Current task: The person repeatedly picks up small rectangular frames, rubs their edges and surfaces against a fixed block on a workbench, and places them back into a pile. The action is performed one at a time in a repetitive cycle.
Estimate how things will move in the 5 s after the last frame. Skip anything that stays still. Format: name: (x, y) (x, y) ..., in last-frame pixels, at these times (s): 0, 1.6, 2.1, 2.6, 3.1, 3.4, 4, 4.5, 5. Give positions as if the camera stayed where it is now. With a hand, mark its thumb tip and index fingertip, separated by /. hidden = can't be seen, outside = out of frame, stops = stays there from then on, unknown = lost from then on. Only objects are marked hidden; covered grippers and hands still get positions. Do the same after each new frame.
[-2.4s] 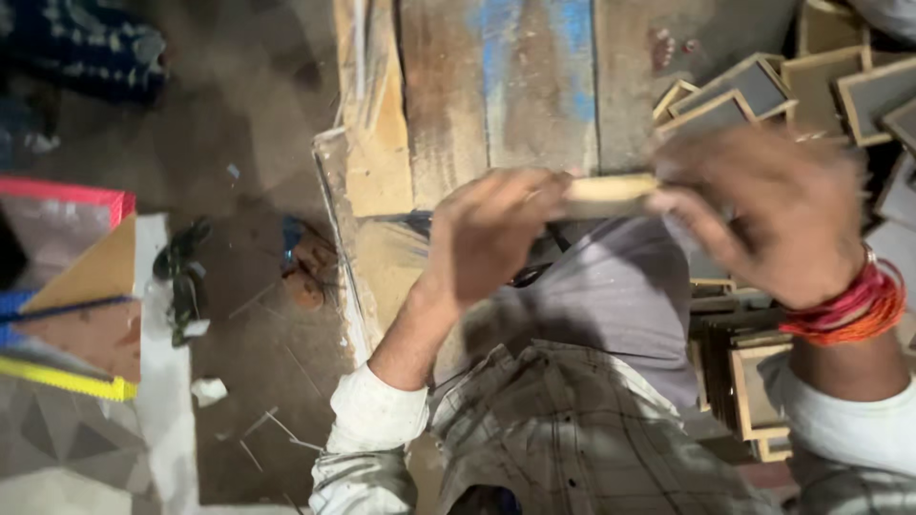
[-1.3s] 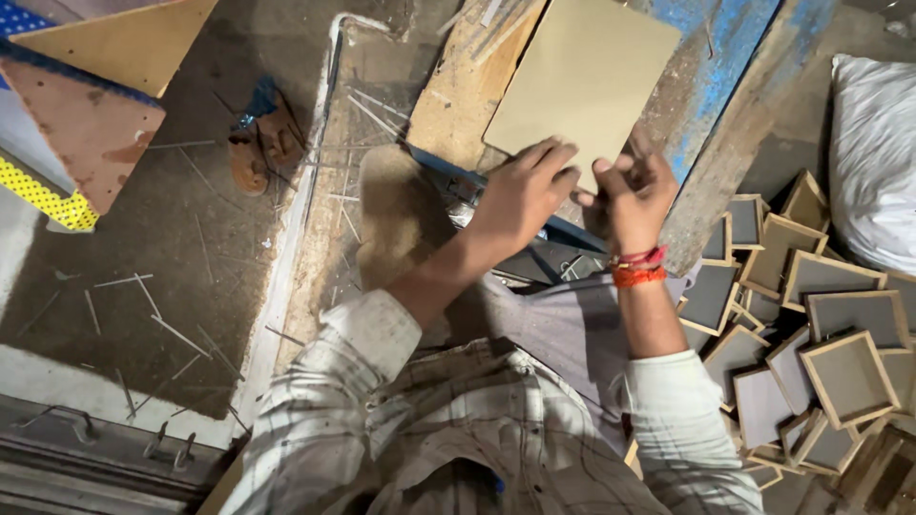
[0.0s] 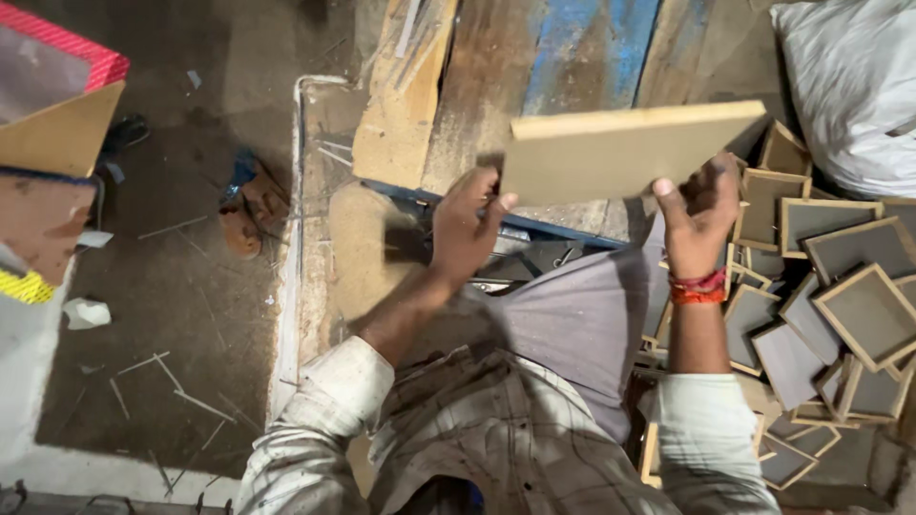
wooden frame with olive-beige backing: (630, 154) (559, 42) (597, 90) (690, 255) (861, 300) (845, 279) (815, 238) stops
wooden frame with beige backing: (780, 470) (780, 470) (780, 470) (780, 470) (780, 470) (751, 466) (865, 266) (621, 144) (495, 103)
left hand: (508, 194)/(501, 175) (541, 41)/(549, 26) (609, 173)/(596, 158) (651, 250)/(688, 233) (688, 289)/(739, 258) (672, 298)/(706, 274) (712, 243)/(757, 184) (488, 194)/(488, 168) (502, 223)/(505, 186)
right hand: (662, 181)/(716, 143) (614, 19)/outside (649, 160)/(665, 118) (823, 268)/(763, 228) (847, 356)/(850, 343) (700, 396)/(771, 424) (782, 317)/(823, 275) (637, 225)/(686, 176) (542, 187)/(552, 146)

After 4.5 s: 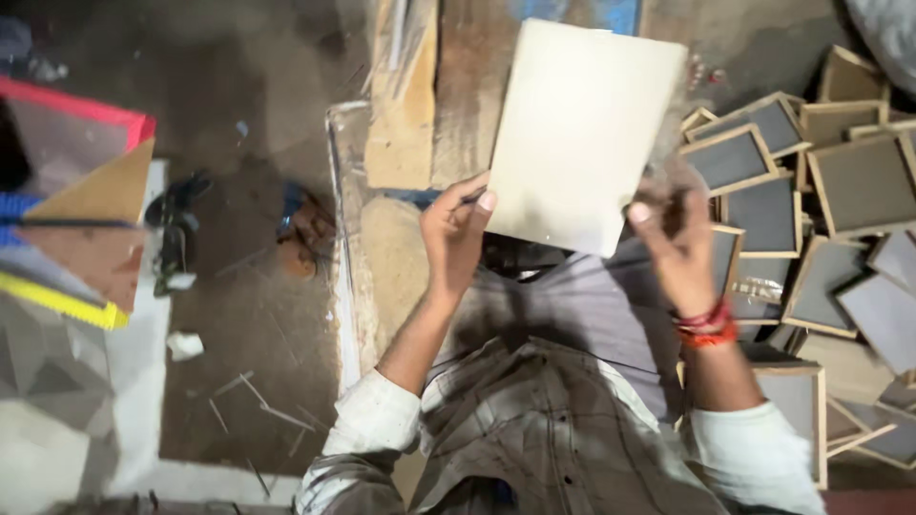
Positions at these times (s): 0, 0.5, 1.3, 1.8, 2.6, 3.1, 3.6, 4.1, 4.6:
wooden frame with beige backing: (584, 136) (475, 115) (489, 39) outside (565, 126) (503, 102) (516, 76) (536, 43) (573, 13)
left hand: (493, 194)/(491, 171) (511, 219)/(509, 184) (509, 117)/(523, 93) (544, 44)/(549, 37) (495, 172)/(482, 138) (506, 172)/(518, 148) (507, 142)/(523, 122) (515, 75)/(532, 58) (554, 29)/(561, 12)
right hand: (637, 205)/(683, 151) (548, 181)/(555, 140) (559, 85)/(553, 48) (578, 8)/outside (660, 170)/(693, 113) (591, 142)/(612, 99) (594, 112)/(611, 69) (598, 44)/(622, 2) (631, 6)/outside

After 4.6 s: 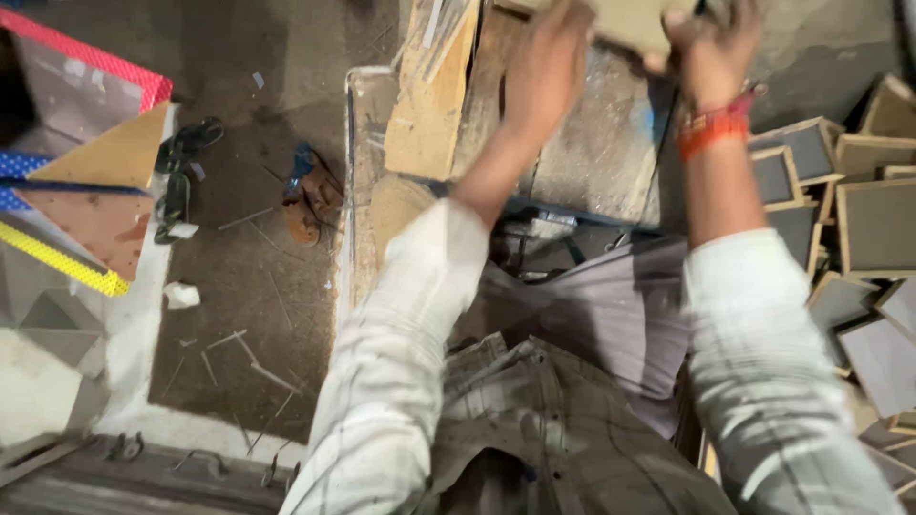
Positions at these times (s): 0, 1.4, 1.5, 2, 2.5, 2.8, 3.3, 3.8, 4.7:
wooden frame with beige backing: (608, 17) (521, 91) (527, 74) (556, 6) (674, 77) (741, 170) hidden hidden (907, 286)
wooden frame with wood-grain backing: hidden hidden hidden (761, 442) (761, 442) (761, 442) (761, 442) (801, 463) (662, 149)
left hand: (586, 24)/(596, 6) (512, 189)/(527, 162) (522, 172)/(533, 147) (571, 40)/(573, 21) (659, 210)/(631, 190) (666, 271)/(703, 235) (664, 316)/(712, 292) (657, 326)/(692, 306) (550, 198)/(585, 149)
right hand: (670, 4)/outside (569, 167)/(588, 102) (573, 150)/(593, 83) (608, 23)/outside (658, 197)/(678, 143) (716, 273)/(698, 247) outside/(914, 322) (749, 379)/(835, 397) (649, 281)/(642, 277)

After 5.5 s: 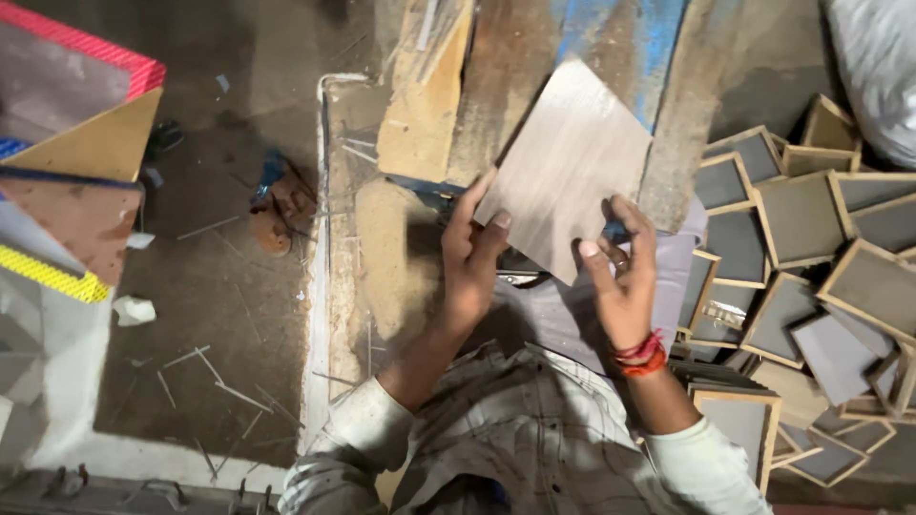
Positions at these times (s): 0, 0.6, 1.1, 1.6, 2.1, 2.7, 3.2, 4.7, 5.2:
wooden frame with wood-grain backing: (567, 169) (515, 123) (523, 80) (541, 44) outside (720, 95) (744, 122) (552, 78) (574, 34)
left hand: (508, 217)/(494, 172) (520, 226)/(519, 193) (516, 175)/(526, 151) (539, 93)/(549, 74) (611, 36)/(612, 9) (632, 228)/(621, 204) (638, 259)/(643, 220) (531, 143)/(556, 109) (562, 51)/(580, 21)
right hand: (587, 247)/(627, 200) (563, 189)/(582, 139) (560, 144)/(582, 97) (574, 66)/(595, 19) outside (657, 193)/(700, 131) (659, 212)/(714, 143) (618, 103)/(639, 59) (632, 11)/outside

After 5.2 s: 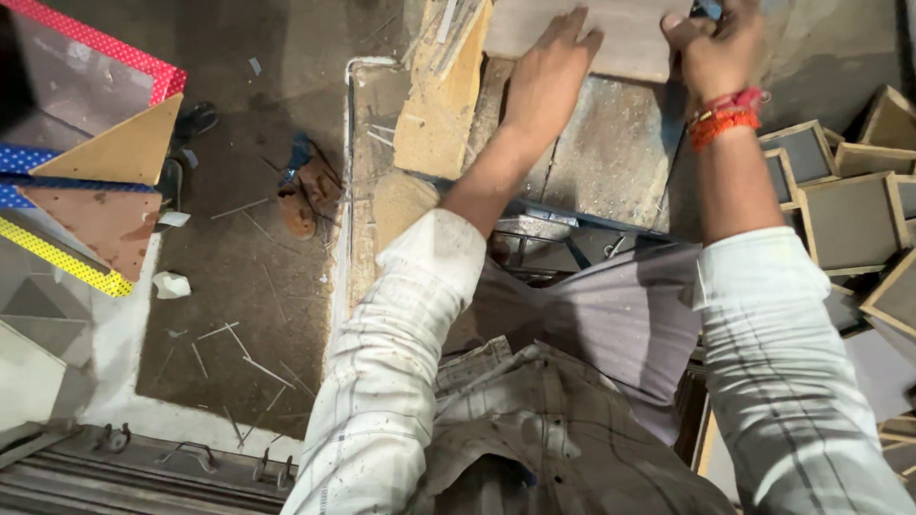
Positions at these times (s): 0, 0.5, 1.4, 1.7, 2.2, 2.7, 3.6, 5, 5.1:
wooden frame with wood-grain backing: (594, 31) (636, 19) (802, 247) (907, 289) hidden hidden outside stops
wooden frame with wood-grain backing: (795, 461) (795, 461) (795, 461) (795, 461) (797, 484) (911, 327) (547, 146) (649, 24) (657, 14)
left hand: (583, 48)/(603, 16) (614, 69)/(628, 38) (737, 287)/(760, 272) (720, 280)/(743, 242) (696, 315)/(714, 292) (722, 297)/(771, 279) (556, 261)/(558, 250) unknown

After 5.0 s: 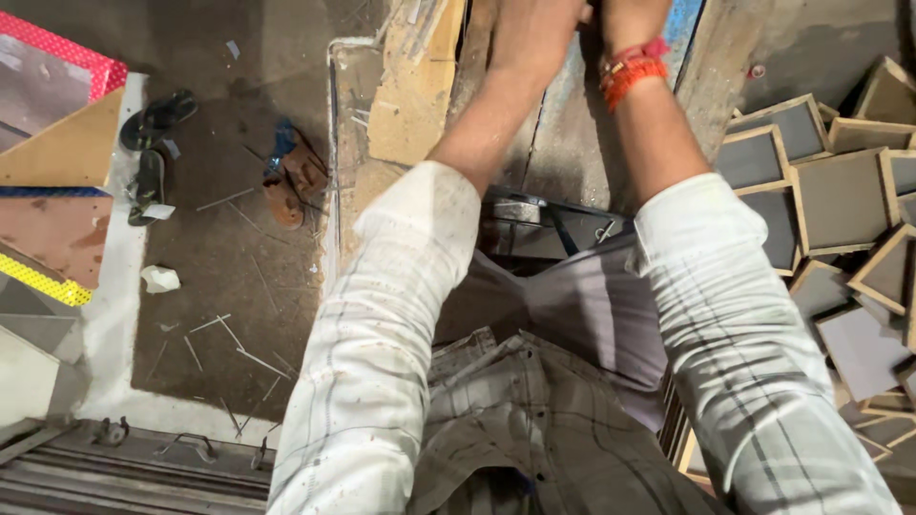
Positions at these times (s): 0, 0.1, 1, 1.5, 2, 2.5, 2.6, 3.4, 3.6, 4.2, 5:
wooden frame with wood-grain backing: outside outside (566, 134) (539, 89) (562, 34) outside outside (477, 119) (453, 102) outside (856, 145)

